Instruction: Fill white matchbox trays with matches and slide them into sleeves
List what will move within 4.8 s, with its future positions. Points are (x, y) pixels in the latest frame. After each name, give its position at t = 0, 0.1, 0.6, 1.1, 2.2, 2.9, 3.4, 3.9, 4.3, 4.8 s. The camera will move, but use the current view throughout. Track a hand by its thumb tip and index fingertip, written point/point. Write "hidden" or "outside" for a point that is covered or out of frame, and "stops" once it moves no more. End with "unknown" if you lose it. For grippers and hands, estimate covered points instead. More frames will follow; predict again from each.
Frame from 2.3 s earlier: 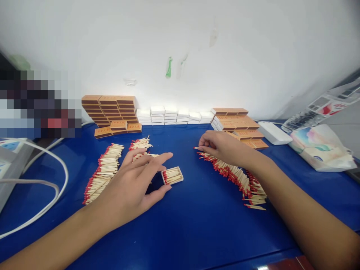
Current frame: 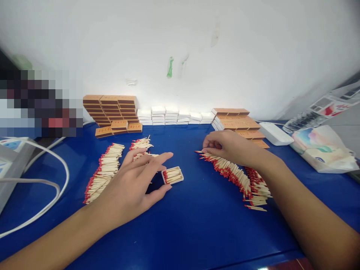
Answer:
small bunch of red-tipped matches: (201, 151) (200, 151) (200, 151) (199, 149) (173, 171) hidden hidden hidden hidden hidden
small bunch of red-tipped matches: hidden hidden hidden hidden hidden (209, 150) (205, 152) stops
right hand: (204, 149)/(207, 153) (202, 149)/(206, 152) (202, 149)/(205, 152) (203, 148)/(206, 151) (186, 167)/(187, 171) (214, 149)/(217, 153) (208, 150)/(211, 153) (206, 149)/(209, 153) (205, 150)/(209, 154) (207, 147)/(210, 150)

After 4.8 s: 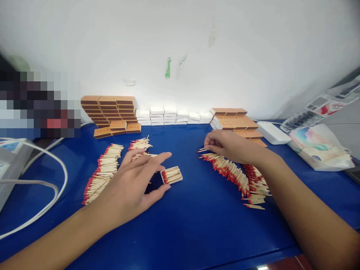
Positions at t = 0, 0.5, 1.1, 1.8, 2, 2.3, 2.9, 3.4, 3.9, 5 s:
small bunch of red-tipped matches: (202, 150) (203, 150) (202, 151) (202, 152) (200, 152) (183, 161) (172, 174) (173, 175) (172, 174) hidden
right hand: (205, 146)/(209, 149) (206, 146)/(211, 150) (205, 148)/(209, 151) (207, 148)/(209, 153) (205, 149)/(208, 153) (190, 157)/(193, 162) (178, 173)/(179, 177) (179, 172)/(180, 175) (180, 168)/(182, 171) (185, 168)/(179, 172)

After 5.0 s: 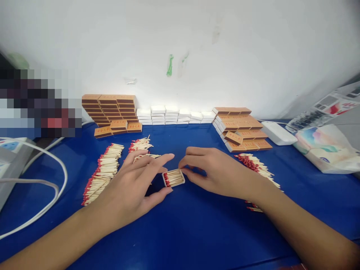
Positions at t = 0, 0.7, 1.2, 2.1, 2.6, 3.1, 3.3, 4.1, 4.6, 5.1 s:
small bunch of red-tipped matches: hidden (209, 154) (207, 154) (198, 156) (200, 154) (197, 156) (185, 164) hidden hidden hidden
right hand: (186, 170)/(180, 173) (214, 153)/(214, 154) (211, 153)/(214, 156) (198, 153)/(205, 157) (200, 153)/(207, 157) (198, 153)/(204, 158) (187, 162)/(191, 166) (215, 151)/(217, 152) (210, 153)/(213, 155) (214, 151)/(217, 154)

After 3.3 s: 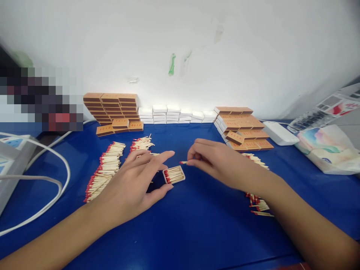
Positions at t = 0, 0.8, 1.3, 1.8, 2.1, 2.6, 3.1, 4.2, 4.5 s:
small bunch of red-tipped matches: hidden hidden (207, 154) (209, 147) (207, 146) (207, 151) (207, 154) (205, 154) (204, 154)
right hand: (188, 161)/(192, 165) (216, 150)/(217, 151) (211, 152)/(214, 154) (215, 150)/(218, 153) (206, 141)/(218, 148) (207, 150)/(211, 153) (203, 152)/(211, 156) (208, 153)/(212, 154) (204, 153)/(208, 156)

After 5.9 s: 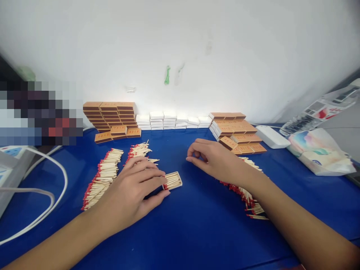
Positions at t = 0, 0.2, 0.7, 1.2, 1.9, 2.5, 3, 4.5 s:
left hand: (167, 189)/(169, 185) (166, 188)/(171, 176) (165, 188)/(171, 174) (166, 188)/(171, 174) (165, 187)/(171, 175) (166, 188)/(169, 177) (166, 188)/(170, 179) (165, 188)/(170, 172)
right hand: (190, 156)/(191, 159) (210, 140)/(215, 143) (225, 144)/(231, 144) (230, 143)/(227, 139) (220, 142)/(223, 140) (243, 131)/(257, 139) (242, 155)/(256, 152) (217, 147)/(237, 156)

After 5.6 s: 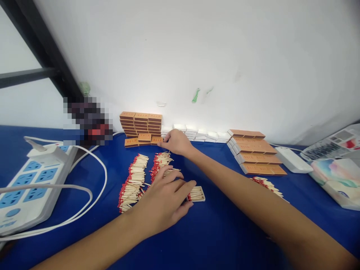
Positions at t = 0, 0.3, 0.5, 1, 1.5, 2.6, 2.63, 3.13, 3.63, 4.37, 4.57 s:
white matchbox tray: (196, 194) (196, 194) (195, 192) (186, 170) (189, 173) (198, 192) (197, 194) (195, 201) hidden hidden hidden
orange matchbox sleeve: (157, 140) (161, 140) (187, 137) (214, 171) (211, 169) (215, 181) (215, 183) (211, 200) (206, 200) (261, 134) (265, 136)
left hand: (192, 198)/(197, 184) (192, 199)/(197, 184) (190, 196)/(194, 180) (182, 177)/(184, 159) (185, 179)/(188, 162) (204, 209)/(200, 174) (204, 211)/(201, 175) (200, 218)/(200, 175) (201, 221)/(197, 185) (201, 209)/(201, 173) (200, 209)/(202, 182)
right hand: (158, 144)/(165, 146) (165, 138)/(169, 145) (190, 135)/(192, 142) (206, 167)/(213, 176) (209, 163)/(207, 172) (210, 170)/(192, 166) (209, 171)/(191, 168) (200, 202)/(182, 187) (195, 191)/(188, 188) (260, 129)/(256, 141) (268, 130)/(262, 144)

